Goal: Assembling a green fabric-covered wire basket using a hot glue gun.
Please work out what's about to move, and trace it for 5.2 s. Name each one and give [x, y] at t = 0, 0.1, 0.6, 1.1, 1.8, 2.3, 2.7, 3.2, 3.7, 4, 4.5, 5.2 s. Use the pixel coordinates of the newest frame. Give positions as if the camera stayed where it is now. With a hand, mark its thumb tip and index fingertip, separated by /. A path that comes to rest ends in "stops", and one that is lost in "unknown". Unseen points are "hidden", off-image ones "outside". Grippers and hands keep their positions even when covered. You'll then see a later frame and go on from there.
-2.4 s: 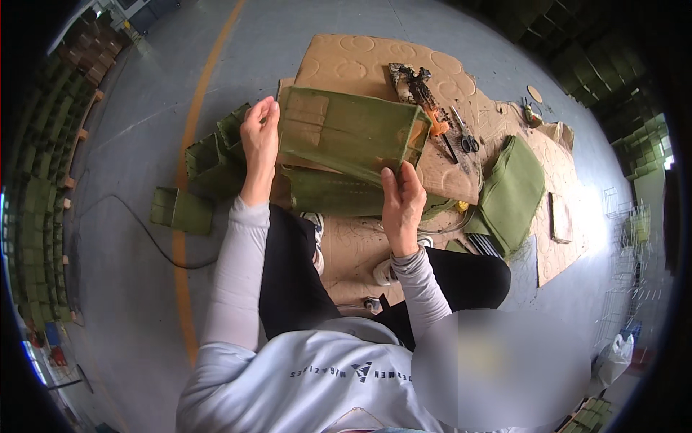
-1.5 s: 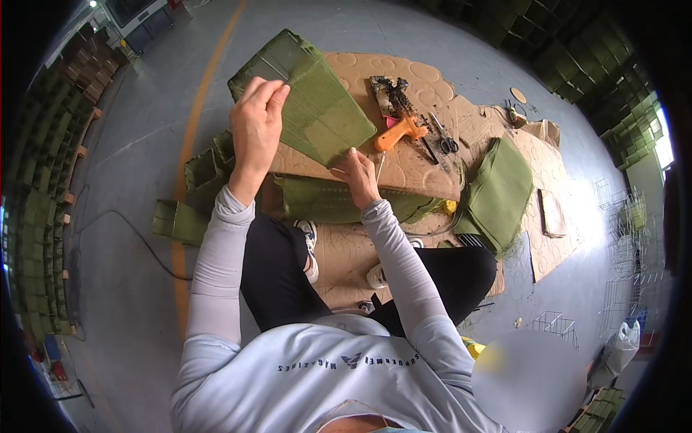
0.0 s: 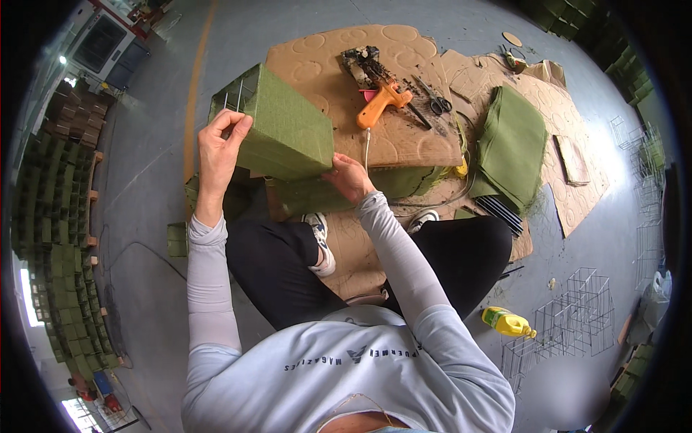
green fabric-covered wire basket: [276, 124] [275, 125] [274, 125] [277, 125] [284, 124] [287, 126] [273, 105] [275, 115] [272, 119] [270, 119] [277, 118] [264, 122]
left hand: [253, 119]/[246, 125] [256, 120]/[247, 127] [249, 117]/[245, 127] [249, 117]/[244, 130] [269, 126]/[258, 127] [281, 130]/[268, 128] [266, 107]/[253, 109] [220, 106]/[220, 110] [208, 118]/[209, 118] [204, 121]/[206, 121] [211, 119]/[213, 120] [191, 130]/[194, 131]
right hand: [334, 156]/[325, 152] [335, 154]/[323, 151] [332, 155]/[323, 152] [334, 159]/[322, 154] [333, 164]/[327, 158] [338, 174]/[328, 168] [319, 159]/[313, 151] [337, 144]/[324, 143] [330, 153]/[321, 151] [337, 155]/[326, 151] [335, 150]/[321, 153] [319, 148]/[314, 144]

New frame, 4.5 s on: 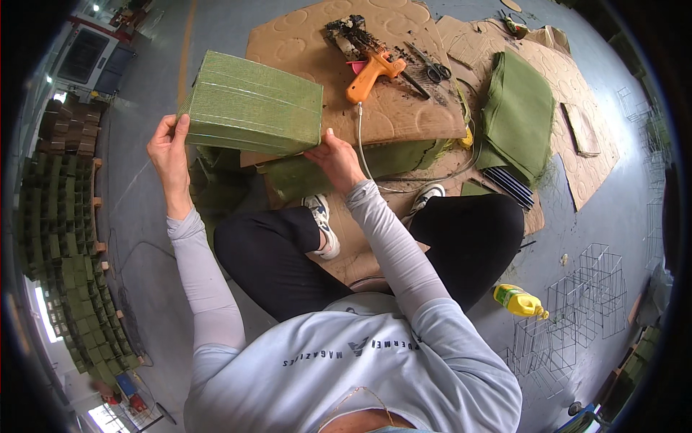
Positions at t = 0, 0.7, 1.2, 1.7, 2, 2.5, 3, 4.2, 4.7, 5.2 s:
green fabric-covered wire basket: [254, 104] [241, 110] [264, 121] [271, 121] [242, 95] [266, 93] [237, 112] [254, 94] [256, 96] [251, 101]
orange hot glue gun: [376, 64] [376, 64] [376, 64] [376, 64] [376, 64] [376, 64] [376, 64] [376, 64] [381, 61] [408, 72]
left hand: [184, 117]/[187, 117] [168, 130]/[172, 131] [199, 165]/[205, 161] [200, 160]/[203, 159] [166, 114]/[172, 113] [220, 98]/[221, 104] [170, 137]/[176, 134] [190, 80]/[196, 77] [226, 63]/[229, 50] [210, 78]/[207, 70]
right hand: [324, 129]/[309, 134] [306, 129]/[301, 125] [283, 132]/[293, 114] [323, 124]/[320, 136] [323, 106]/[304, 108] [330, 138]/[326, 138] [318, 124]/[307, 121] [365, 91]/[378, 100] [366, 78]/[378, 88] [404, 82]/[400, 68]

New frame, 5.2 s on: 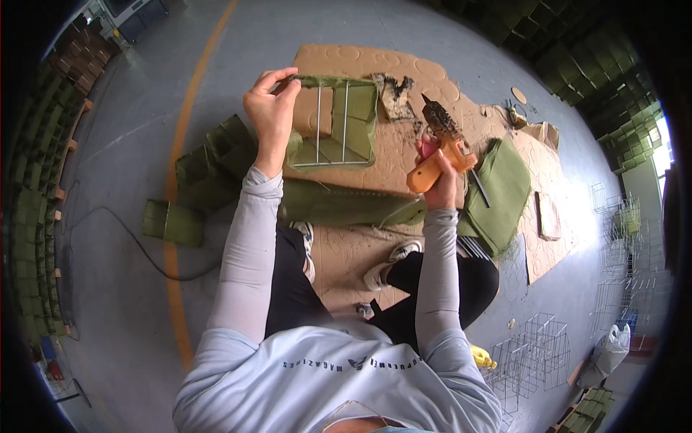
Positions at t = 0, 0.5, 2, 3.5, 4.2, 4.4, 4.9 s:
green fabric-covered wire basket: [331, 121] [325, 152] [332, 158] stops
orange hot glue gun: [446, 147] [390, 240] [364, 248] [367, 246] [373, 247] [375, 248] [384, 245]
left hand: [294, 79]/[294, 70] [286, 125]/[296, 112] [287, 132]/[295, 116] [281, 127]/[287, 111] stops
right hand: [435, 152]/[432, 139] [376, 272]/[371, 247] [339, 280]/[339, 269] [339, 277]/[337, 268] [345, 278]/[347, 271] [350, 279]/[352, 272] [358, 272]/[359, 269]

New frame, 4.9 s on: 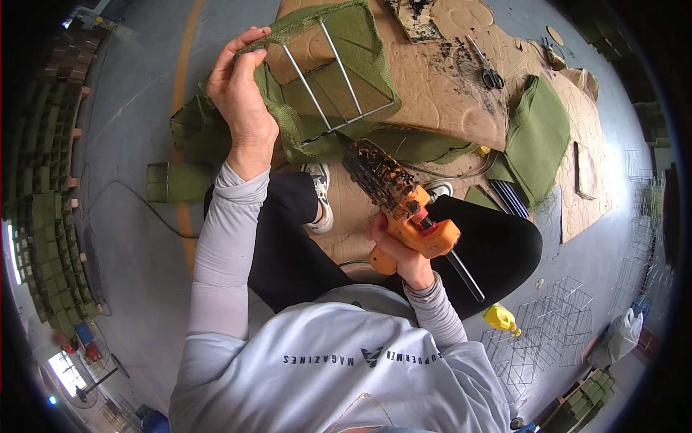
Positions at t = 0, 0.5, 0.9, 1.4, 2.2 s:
green fabric-covered wire basket: [324, 81] [325, 81] [327, 80] [328, 78] [345, 69]
orange hot glue gun: [405, 208] [417, 203] [427, 198] [435, 194] [453, 183]
left hand: [255, 55]/[261, 32] [256, 53]/[262, 30] [260, 51]/[266, 31] [264, 47]/[267, 27] [289, 35]/[298, 17]
right hand: [373, 233]/[375, 228] [383, 228]/[387, 223] [394, 224]/[399, 207] [401, 220]/[408, 205] [421, 208]/[425, 194]

